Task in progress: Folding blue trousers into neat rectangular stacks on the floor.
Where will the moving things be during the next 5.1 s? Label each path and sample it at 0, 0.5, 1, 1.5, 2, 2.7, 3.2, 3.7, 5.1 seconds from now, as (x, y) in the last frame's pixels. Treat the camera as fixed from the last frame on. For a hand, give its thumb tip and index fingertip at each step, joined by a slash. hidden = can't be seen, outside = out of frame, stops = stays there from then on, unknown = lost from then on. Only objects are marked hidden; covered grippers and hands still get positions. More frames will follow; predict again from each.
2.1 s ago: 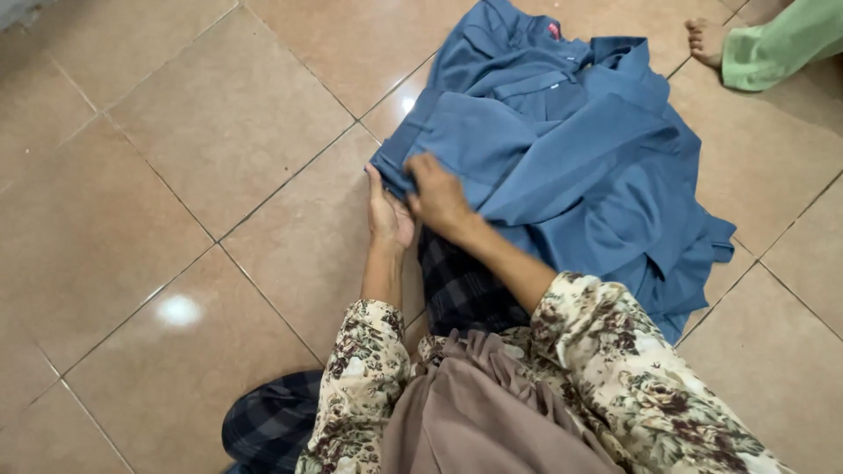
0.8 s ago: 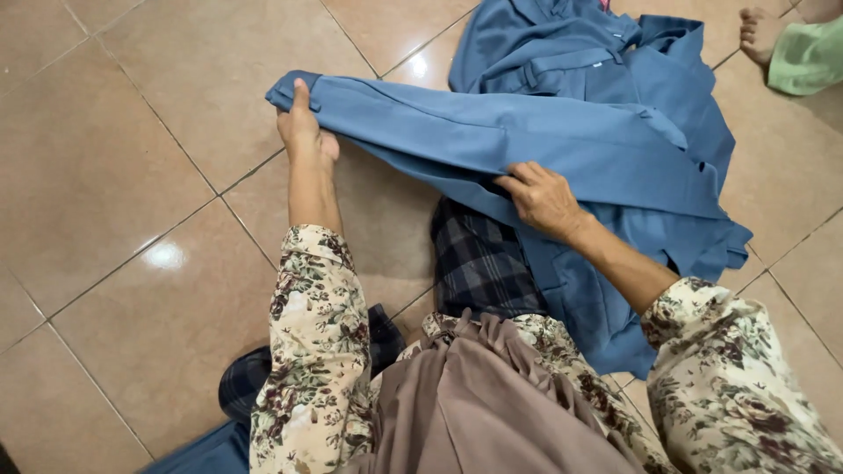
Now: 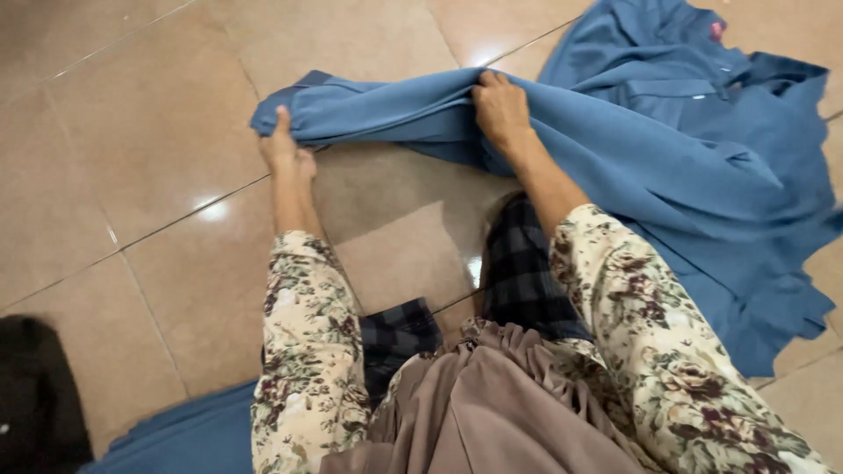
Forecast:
blue trousers: (507, 118) (385, 183) (374, 189) (360, 201) (315, 196) (312, 248) (309, 247) (324, 228) (323, 232)
left hand: (279, 111)/(279, 109) (183, 278)/(181, 299) (327, 219)/(357, 232) (257, 233)/(277, 236) (150, 254)/(167, 235) (154, 349)/(154, 364) (352, 261)/(324, 248) (373, 277)/(370, 261) (363, 283)/(346, 254)
right hand: (479, 95)/(480, 99) (366, 228)/(367, 232) (345, 235)/(351, 237) (437, 209)/(443, 205) (480, 125)/(481, 126) (457, 262)/(454, 257) (455, 222)/(473, 209) (486, 191)/(493, 171) (482, 199)/(490, 189)

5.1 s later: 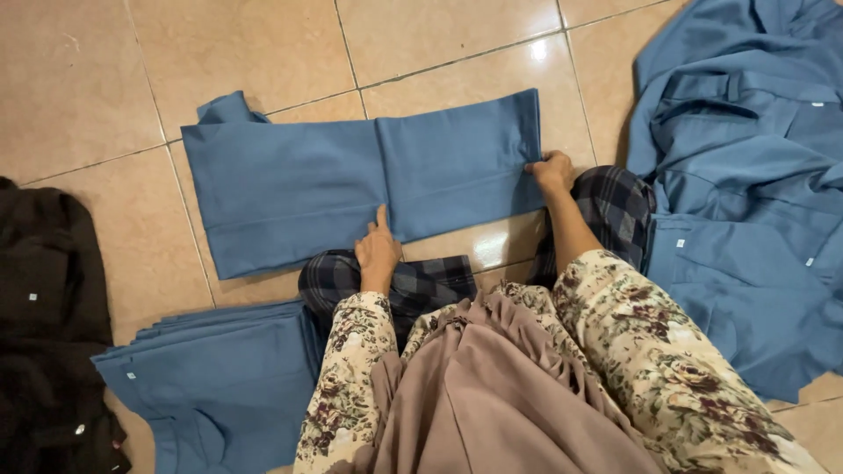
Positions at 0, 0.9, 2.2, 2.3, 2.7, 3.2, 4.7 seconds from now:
blue trousers: (358, 182) (367, 183) (362, 180) (376, 176) (424, 177) (351, 174) (372, 176)
left hand: (394, 243)/(380, 210) (402, 245)/(384, 214) (395, 237)/(390, 206) (411, 234)/(410, 203) (497, 237)/(507, 206) (361, 204)/(369, 204) (394, 233)/(390, 202)
right hand: (531, 168)/(542, 159) (510, 164)/(524, 137) (543, 156)/(552, 144) (562, 153)/(570, 144) (628, 164)/(632, 143) (383, 188)/(402, 139) (411, 213)/(409, 183)

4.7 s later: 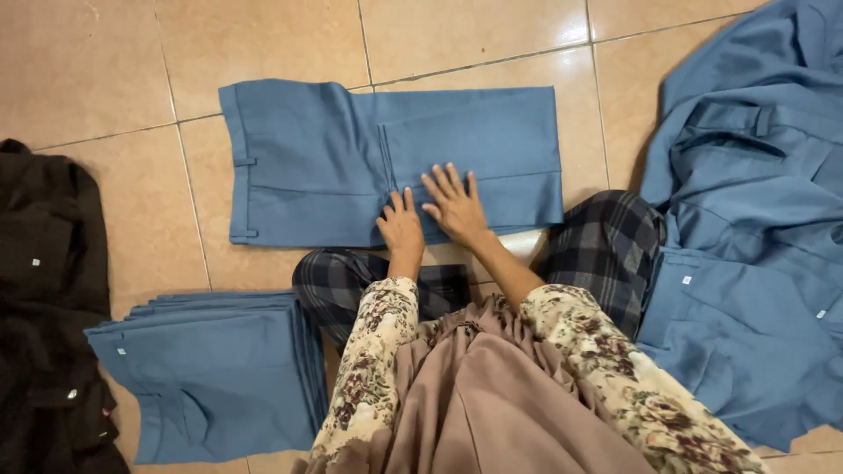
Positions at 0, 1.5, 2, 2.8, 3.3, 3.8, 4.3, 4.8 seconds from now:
blue trousers: (393, 161) (391, 153) (479, 151) (432, 163) (438, 159) stops
left hand: (407, 220)/(406, 189) (407, 223)/(402, 186) (492, 227)/(500, 185) (367, 198)/(362, 200) (383, 219)/(352, 190) (434, 237)/(389, 194) (439, 233)/(388, 195) (440, 231)/(388, 192)
right hand: (428, 201)/(429, 170) (543, 164)/(554, 152) (609, 146)/(623, 117) (444, 198)/(453, 173) (495, 184)/(497, 161) (434, 185)/(432, 157) (466, 126)/(472, 97) (482, 162)/(491, 131)

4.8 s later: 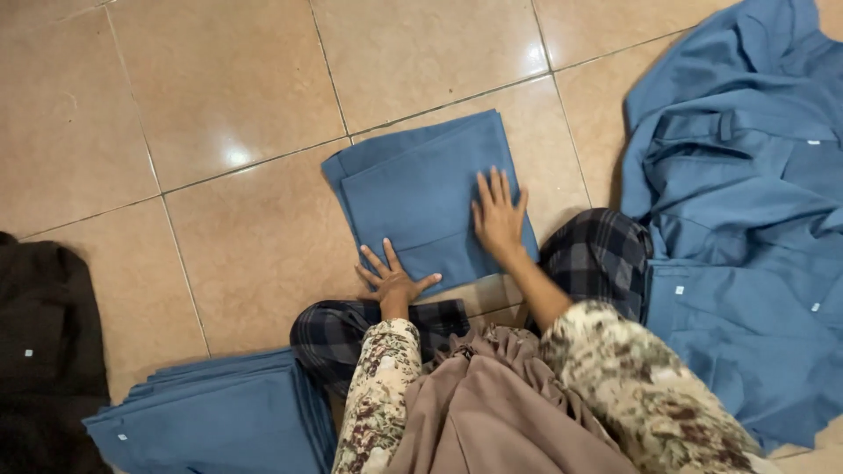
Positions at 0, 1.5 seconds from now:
blue trousers: (429, 204) (372, 254)
left hand: (439, 275)/(383, 241) (361, 251)/(340, 244)
right hand: (473, 205)/(478, 174) (449, 285)/(443, 270)

